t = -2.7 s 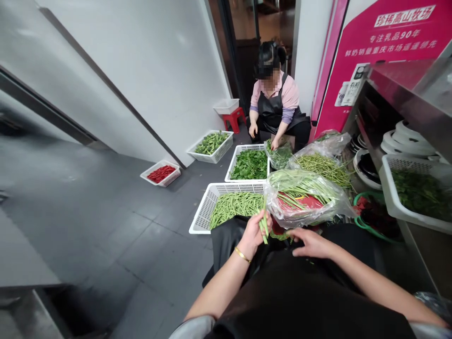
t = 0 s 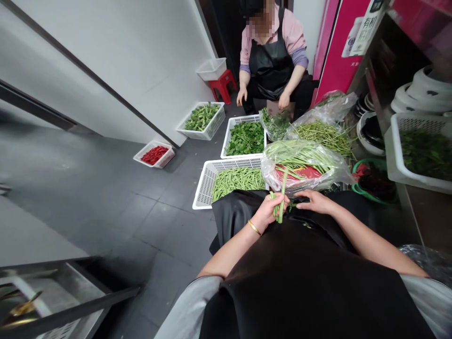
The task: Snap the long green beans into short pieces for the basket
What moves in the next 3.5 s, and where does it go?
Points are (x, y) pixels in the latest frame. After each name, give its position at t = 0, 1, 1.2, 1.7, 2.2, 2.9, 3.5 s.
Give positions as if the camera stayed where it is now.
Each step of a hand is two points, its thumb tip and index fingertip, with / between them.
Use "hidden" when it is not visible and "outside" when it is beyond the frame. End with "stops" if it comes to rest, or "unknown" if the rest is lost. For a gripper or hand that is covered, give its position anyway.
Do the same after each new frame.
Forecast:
bunch of short green bean pieces: (275, 206) (279, 194) (279, 197) (276, 193) (280, 198) (272, 201) (273, 199)
long green bean: (283, 192) (288, 195) (292, 203) hidden hidden hidden hidden
long green bean: hidden hidden hidden (292, 171) (288, 187) (284, 200) (297, 182)
left hand: (284, 193)/(288, 199) (294, 196)/(289, 198) (294, 203)/(291, 203) (284, 187)/(286, 190) (290, 185)/(290, 190) (278, 189)/(281, 192) (281, 192)/(283, 195)
right hand: (296, 199)/(296, 193) (296, 196)/(298, 201) (293, 206)/(296, 210) (305, 177)/(306, 177) (292, 192)/(297, 193) (296, 189)/(295, 195) (289, 195)/(294, 199)

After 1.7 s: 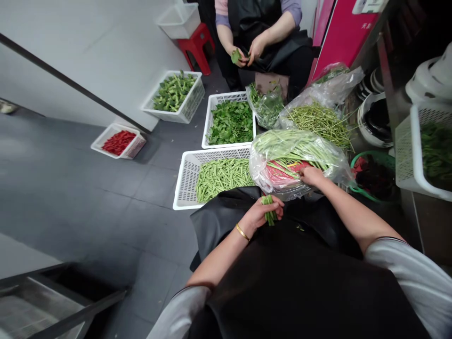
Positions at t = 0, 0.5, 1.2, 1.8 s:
bunch of short green bean pieces: (269, 210) (274, 213) (264, 225) (265, 219)
long green bean: (286, 170) (283, 200) (279, 223) (293, 191)
left hand: (278, 204)/(281, 205) (286, 201)/(285, 202) (271, 211)/(275, 212) (276, 213)/(277, 212)
right hand: (301, 177)/(302, 177) (288, 208)/(293, 207) (295, 211)/(292, 214) (284, 206)/(289, 210)

